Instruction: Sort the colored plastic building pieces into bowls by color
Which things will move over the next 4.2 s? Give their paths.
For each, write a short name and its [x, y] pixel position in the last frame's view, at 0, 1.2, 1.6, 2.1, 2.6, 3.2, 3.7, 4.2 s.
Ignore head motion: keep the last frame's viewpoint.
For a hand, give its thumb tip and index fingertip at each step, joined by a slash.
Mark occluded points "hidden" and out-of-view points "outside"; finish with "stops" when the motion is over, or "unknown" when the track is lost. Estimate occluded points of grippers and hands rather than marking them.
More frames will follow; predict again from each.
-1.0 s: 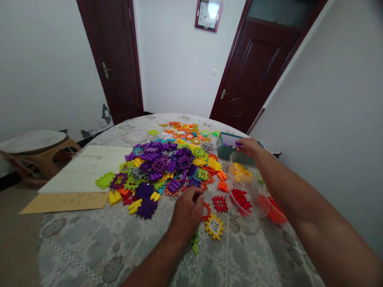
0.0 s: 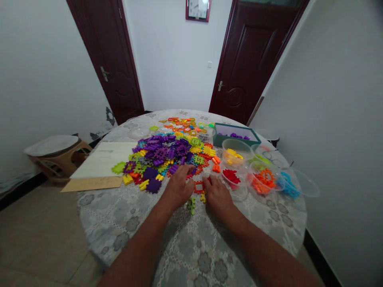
yellow square piece with white window: [203, 198] [208, 207] [207, 202] [203, 183] [204, 184] [209, 179] [209, 177] [215, 173]
orange square frame piece: [199, 187] [199, 194] [198, 192] [189, 200] [188, 198] [191, 173] [195, 172] [196, 171]
small lime green piece: [191, 205] hidden hidden [188, 215] [191, 198] [193, 180] [197, 176] [194, 172]
left hand: [192, 181]/[196, 170] [198, 205]/[201, 182] [192, 199]/[196, 184] [190, 219]/[193, 200] [180, 211]/[190, 200] [194, 175]/[194, 171] [197, 176]/[197, 169] [201, 179]/[199, 168]
right hand: [210, 191]/[205, 178] [206, 190]/[202, 185] [209, 208]/[201, 187] [200, 189]/[199, 176] [201, 187]/[200, 175] [204, 185]/[205, 169] [206, 182]/[208, 166] [214, 177]/[212, 167]

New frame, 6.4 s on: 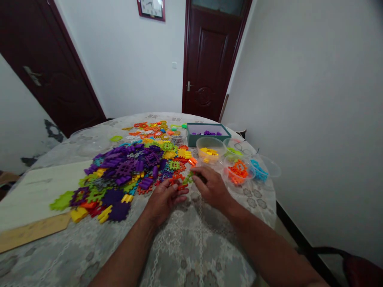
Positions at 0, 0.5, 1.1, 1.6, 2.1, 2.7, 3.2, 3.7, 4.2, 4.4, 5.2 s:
orange square frame piece: [176, 183] [176, 181] [191, 188] [191, 188] [240, 160] hidden hidden hidden hidden hidden hidden
small lime green piece: [188, 179] [234, 143] hidden hidden hidden hidden hidden hidden hidden hidden hidden
handful of mixed colored pieces: hidden hidden hidden hidden hidden [177, 161] [174, 164] [171, 167] [169, 168] [169, 173] [166, 179]
left hand: [182, 185]/[180, 182] [182, 185]/[182, 180] [189, 192]/[189, 192] [186, 189]/[186, 196] [179, 186]/[179, 194] [172, 188]/[164, 176] [174, 193]/[164, 178] [175, 192]/[162, 176] [170, 193]/[160, 175] [166, 188]/[162, 175] [164, 186]/[164, 180]
right hand: [196, 176]/[192, 170] [240, 146]/[239, 140] [192, 190]/[189, 185] [193, 189]/[193, 178] [244, 164]/[246, 154] [195, 186]/[187, 174] unknown

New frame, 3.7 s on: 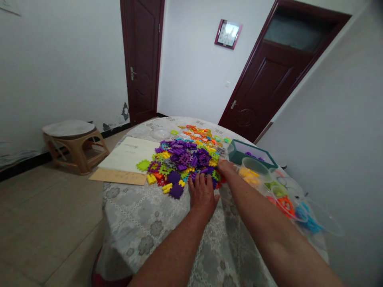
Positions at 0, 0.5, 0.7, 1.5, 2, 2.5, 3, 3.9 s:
handful of mixed colored pieces: [222, 170] [216, 171] [217, 175] [217, 179] [219, 180] [212, 180] [211, 178] [217, 176]
left hand: [218, 194]/[211, 175] [213, 193]/[209, 174] [213, 187]/[212, 175] [211, 185]/[211, 179] [214, 184]/[215, 180] [208, 180]/[206, 169] [214, 176]/[207, 167] [216, 176]/[208, 167]

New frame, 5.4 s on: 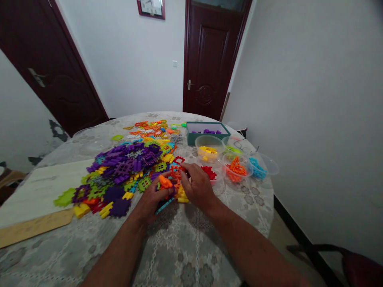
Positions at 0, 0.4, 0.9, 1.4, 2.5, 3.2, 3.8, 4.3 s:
orange square frame piece: [177, 169] [232, 151] hidden hidden hidden hidden hidden hidden
orange ridged block: [165, 182] [165, 181] [167, 181] [169, 182] [211, 147] [211, 147] hidden hidden
light blue flat piece: [165, 206] [163, 206] [164, 206] [165, 210] [163, 204] [162, 205] [159, 200] [160, 201]
left hand: [176, 189]/[173, 174] [174, 190]/[172, 181] [175, 192]/[174, 183] [177, 194]/[178, 186] [174, 187]/[172, 179] [172, 187]/[171, 179] [168, 182]/[167, 175] [168, 182]/[167, 175]
right hand: [183, 173]/[178, 166] [237, 153]/[235, 146] [177, 181]/[175, 171] [175, 185]/[168, 180] [224, 142]/[220, 139] [209, 147]/[210, 143] [241, 160]/[238, 153] [210, 187]/[206, 184]

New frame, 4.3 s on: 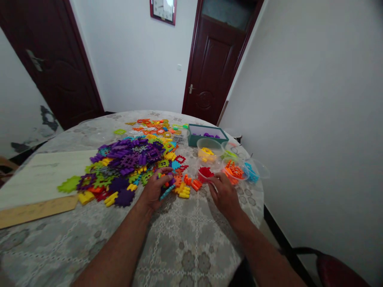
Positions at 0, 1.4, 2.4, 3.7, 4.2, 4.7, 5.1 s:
handful of mixed colored pieces: [167, 182] [169, 179] [172, 180] [170, 185] [170, 183] [173, 185] [173, 187]
light blue flat piece: [168, 191] [198, 171] [255, 172] hidden hidden hidden hidden
purple ridged block: [171, 177] [173, 176] [176, 177] [185, 182] [214, 131] hidden hidden
small orange block: hidden [168, 181] [171, 181] [171, 184] [174, 181] [178, 180] [185, 177]
left hand: [175, 175]/[172, 170] [173, 175]/[170, 169] [173, 174]/[174, 170] [177, 176]/[176, 172] [173, 173]/[177, 170] [175, 174]/[180, 171] [180, 175]/[182, 173]
right hand: [211, 184]/[208, 181] [199, 176]/[199, 174] [225, 164]/[222, 160] [191, 182]/[186, 179] [212, 140]/[209, 134] [178, 188]/[173, 174] [185, 180]/[181, 175]

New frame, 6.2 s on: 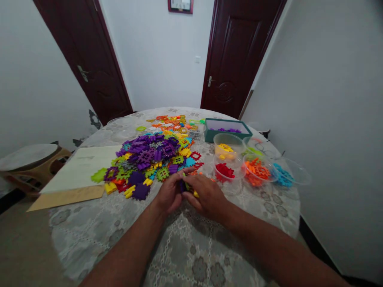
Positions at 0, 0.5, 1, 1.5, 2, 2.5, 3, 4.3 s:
lime green square piece: [187, 186] [213, 161] [254, 148] hidden hidden hidden hidden hidden
purple square piece with window: [181, 186] [186, 182] [188, 178] [190, 179] [207, 175] hidden hidden hidden
left hand: [186, 175]/[193, 169] [189, 171]/[193, 170] [190, 178]/[189, 165] [191, 174]/[191, 169] [188, 176]/[189, 175] [201, 205]/[196, 173] [200, 200]/[194, 172] [187, 181]/[187, 174]
right hand: [185, 195]/[181, 181] [223, 162]/[219, 159] [264, 147]/[259, 140] [198, 185]/[191, 179] [211, 167]/[206, 164] [232, 126]/[228, 123] [212, 193]/[206, 184] [192, 179]/[187, 171]

